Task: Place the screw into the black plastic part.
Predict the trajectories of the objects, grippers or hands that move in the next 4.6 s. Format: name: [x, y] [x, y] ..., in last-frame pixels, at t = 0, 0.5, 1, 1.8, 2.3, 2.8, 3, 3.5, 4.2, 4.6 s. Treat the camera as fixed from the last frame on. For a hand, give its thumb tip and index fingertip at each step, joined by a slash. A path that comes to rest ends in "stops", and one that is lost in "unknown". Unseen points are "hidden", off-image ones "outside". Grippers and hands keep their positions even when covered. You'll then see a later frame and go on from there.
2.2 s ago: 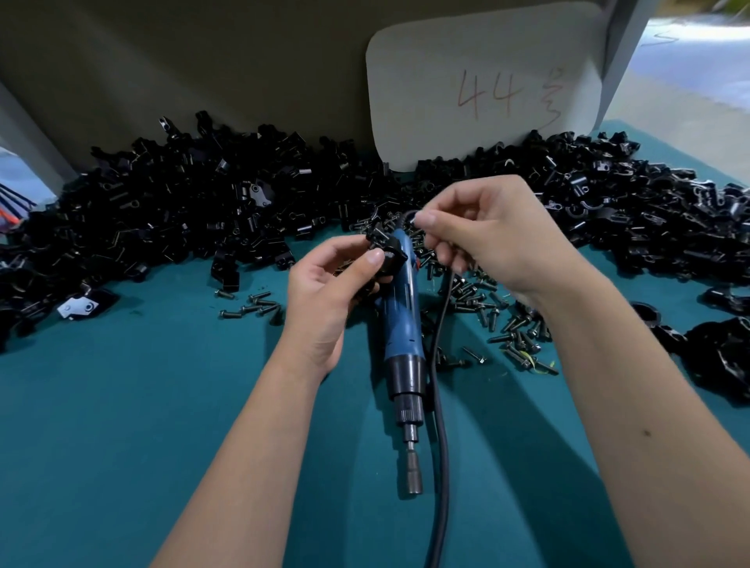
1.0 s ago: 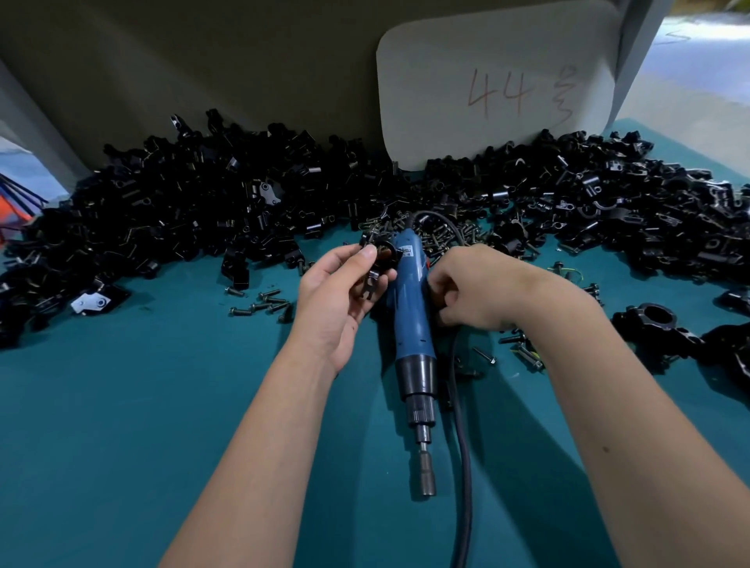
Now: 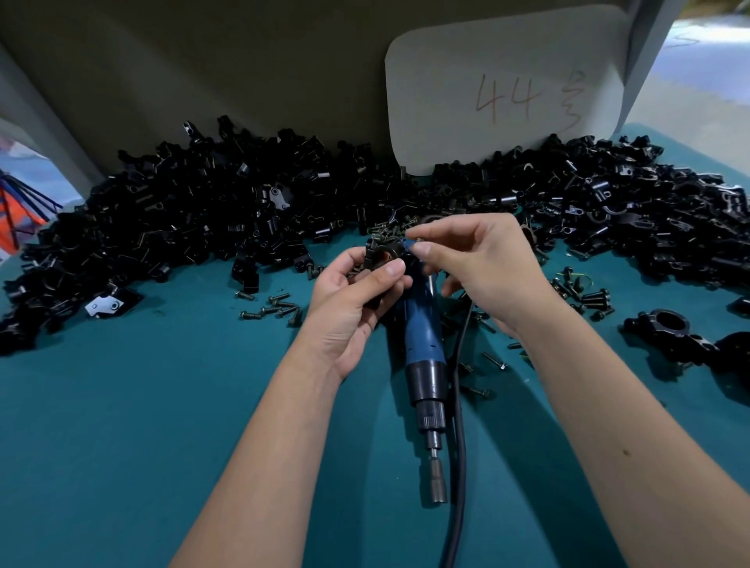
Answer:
blue electric screwdriver: [424, 341] [424, 341] [424, 341] [424, 341] [424, 341] [424, 341] [424, 341] [424, 341] [430, 331] [496, 243]
black plastic clamp part: [387, 260] [391, 266] [390, 266] [390, 259] [381, 255] [388, 260] [383, 259] [383, 270] [344, 280] [358, 291]
metal screw: [410, 242] [408, 239] [418, 248] [398, 232] [391, 232] [394, 245] [376, 242] hidden hidden hidden
left hand: [400, 268]/[390, 254] [409, 275]/[394, 259] [414, 276]/[400, 260] [400, 267]/[394, 248] [391, 263]/[386, 246] [403, 266]/[385, 255] [409, 278]/[377, 259] [410, 278]/[376, 267] [342, 248]/[348, 264] [365, 265]/[359, 280]
right hand: [417, 248]/[411, 237] [415, 244]/[411, 235] [423, 256]/[417, 242] [408, 231]/[395, 239] [398, 230]/[392, 238] [390, 238]/[424, 248] [387, 239]/[376, 232] [375, 234]/[403, 257] [392, 273]/[424, 269] [519, 155]/[485, 186]

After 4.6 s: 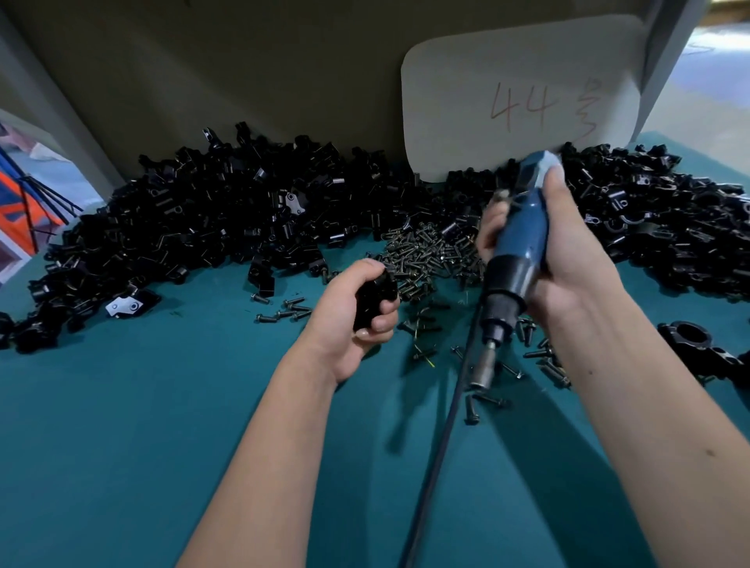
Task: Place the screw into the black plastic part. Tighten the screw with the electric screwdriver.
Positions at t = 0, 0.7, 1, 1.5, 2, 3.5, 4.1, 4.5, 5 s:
blue electric screwdriver: [516, 252] [560, 242] [550, 246] [546, 249] [533, 233] [550, 230] [553, 255] [544, 260] [542, 267]
black plastic clamp part: [374, 296] [374, 326] [377, 329] [377, 330] [373, 325] [373, 320] [379, 300] [380, 298] [373, 297]
left hand: [381, 271]/[375, 285] [389, 310]/[374, 315] [395, 316]/[380, 323] [397, 316]/[380, 323] [391, 308]/[374, 316] [388, 305]/[369, 311] [409, 308]/[381, 312] [405, 306]/[378, 309] [412, 304]/[368, 306]
right hand: [539, 164]/[503, 194] [554, 187]/[573, 201] [542, 195]/[564, 208] [539, 207]/[563, 216] [521, 190]/[532, 201] [568, 162]/[575, 189] [568, 197]/[573, 218] [564, 207]/[568, 229] [549, 223]/[562, 240]

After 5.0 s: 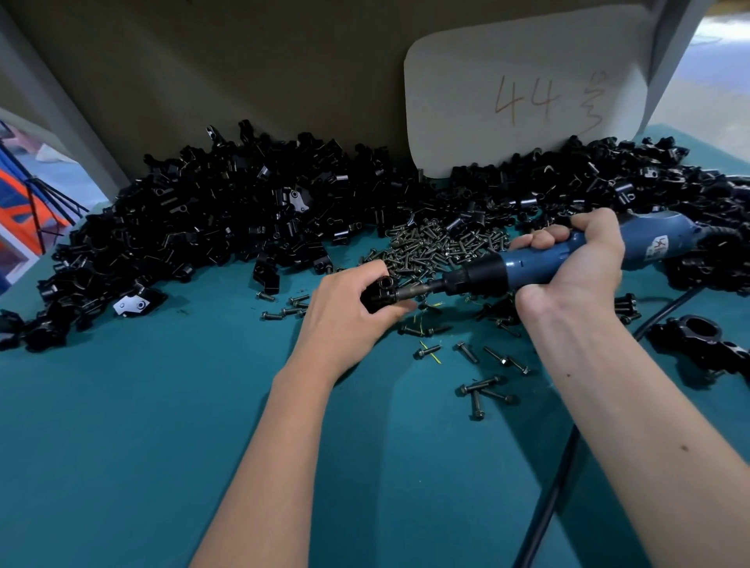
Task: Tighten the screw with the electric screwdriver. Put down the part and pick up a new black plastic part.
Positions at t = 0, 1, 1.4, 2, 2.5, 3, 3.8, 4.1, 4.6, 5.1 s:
blue electric screwdriver: [548, 261] [543, 262] [541, 263] [542, 263] [539, 259] [566, 223] [436, 277] [405, 307] stops
black plastic clamp part: [379, 294] [382, 296] [383, 294] [386, 288] [380, 295] [377, 294] [366, 286] [385, 282] outside outside
left hand: [418, 301]/[374, 302] [412, 293]/[376, 301] [413, 293]/[376, 299] [408, 298]/[376, 305] [407, 297]/[377, 303] [429, 303]/[388, 312] [354, 250]/[370, 271] [375, 240]/[372, 262] [669, 227]/[631, 285] [735, 317]/outside
right hand: [556, 218]/[568, 234] [551, 221]/[563, 235] [550, 220]/[562, 237] [551, 221]/[563, 235] [549, 217]/[563, 233] [586, 157]/[588, 187] [433, 254]/[451, 260] [407, 242]/[418, 261] [668, 232]/[660, 257] outside/[727, 259]

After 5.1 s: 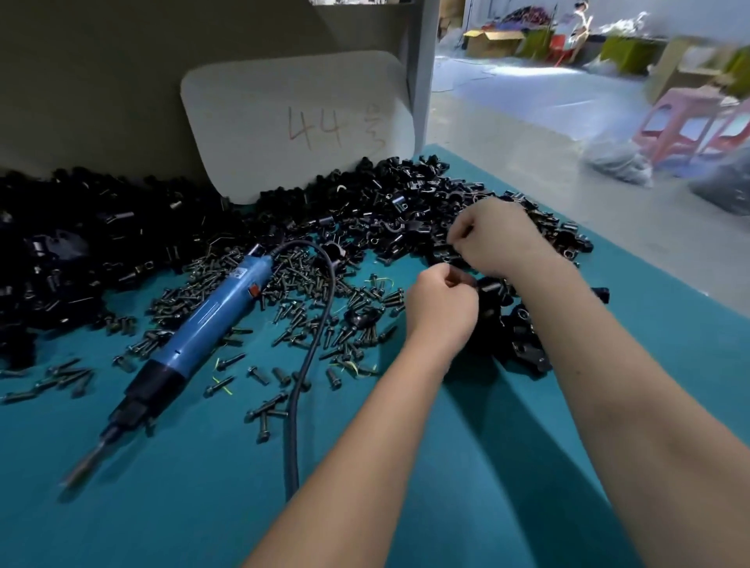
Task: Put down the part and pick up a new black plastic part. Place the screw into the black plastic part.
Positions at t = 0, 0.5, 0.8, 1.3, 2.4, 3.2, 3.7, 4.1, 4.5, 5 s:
black plastic clamp part: hidden hidden hidden [8, 334] [168, 310] [165, 306] [134, 309] [145, 310] [165, 308] [169, 308]
black plastic clamp cap: hidden [418, 226] [268, 252] [104, 315] [171, 294] [163, 288] [133, 293] [139, 291] [161, 291] [162, 293]
metal screw: [219, 385] [219, 385] [219, 385] [219, 385] [219, 385] [219, 385] [217, 389] [189, 296] [170, 268] [157, 280]
left hand: [455, 294]/[477, 289] [400, 281]/[420, 280] [226, 254]/[245, 252] [28, 336]/outside [166, 320]/[160, 288] [168, 296]/[161, 292] [134, 296]/[123, 296] [149, 301]/[132, 295] [181, 306]/[155, 300] [174, 305]/[156, 302]
right hand: [470, 244]/[453, 250] [435, 221]/[416, 223] [281, 246]/[259, 246] [84, 336]/[82, 307] [181, 311]/[171, 279] [188, 312]/[173, 279] [220, 400]/[215, 388] [193, 301]/[196, 307] [178, 265]/[173, 260] [157, 275]/[164, 273]

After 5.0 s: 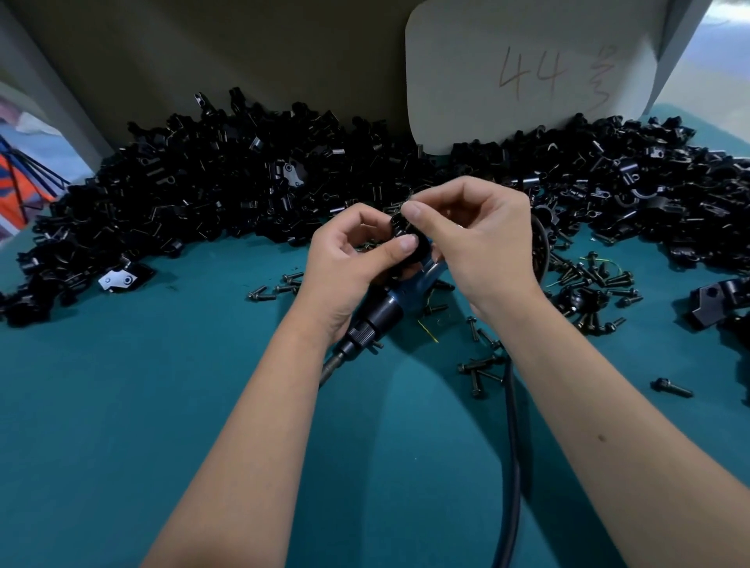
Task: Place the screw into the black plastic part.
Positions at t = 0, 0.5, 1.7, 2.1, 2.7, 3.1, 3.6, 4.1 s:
black plastic clamp part: [407, 244] [401, 242] [370, 241] [376, 240] [384, 240] [382, 234] [369, 250] [370, 248]
black plastic clamp cap: [404, 227] [403, 221] [374, 224] [377, 227] [385, 226] [384, 219] [391, 237] [390, 233]
metal screw: [472, 365] [472, 365] [469, 353] [446, 311] [404, 227] [400, 209] [398, 227] [391, 219]
left hand: [412, 242]/[396, 235] [406, 238]/[389, 233] [387, 232]/[367, 225] [399, 245]/[377, 231] [403, 255]/[381, 235] [399, 243]/[386, 216] [380, 242]/[390, 242] [383, 238]/[391, 236]
right hand: [406, 209]/[415, 208] [423, 224]/[418, 210] [450, 351]/[469, 332] [447, 306]/[445, 309] [411, 231]/[410, 227] [405, 211]/[405, 218] [405, 219]/[393, 228] [401, 215]/[386, 220]

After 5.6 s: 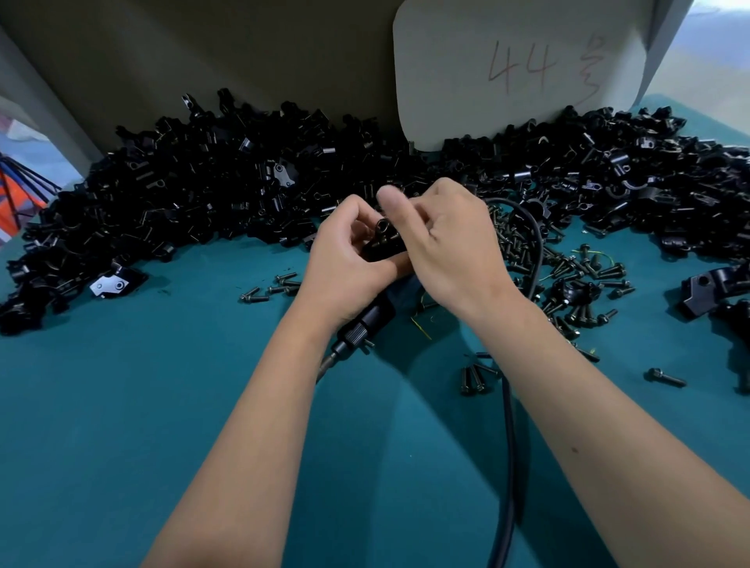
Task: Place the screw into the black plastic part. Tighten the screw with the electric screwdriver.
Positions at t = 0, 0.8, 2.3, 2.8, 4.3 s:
blue electric screwdriver: [394, 295] [420, 250] [481, 224] [543, 203] [530, 208]
black plastic clamp part: [383, 242] [325, 241] [345, 276] [362, 296] [361, 293]
metal screw: [382, 224] hidden [375, 265] [386, 293] [384, 292]
left hand: [419, 254]/[379, 239] [322, 203]/[324, 219] [361, 258]/[369, 256] [380, 285]/[386, 282] [378, 282]/[370, 275]
right hand: [385, 183]/[423, 248] [411, 232]/[418, 180] [455, 166]/[477, 180] [565, 134]/[550, 157] [546, 153]/[538, 171]

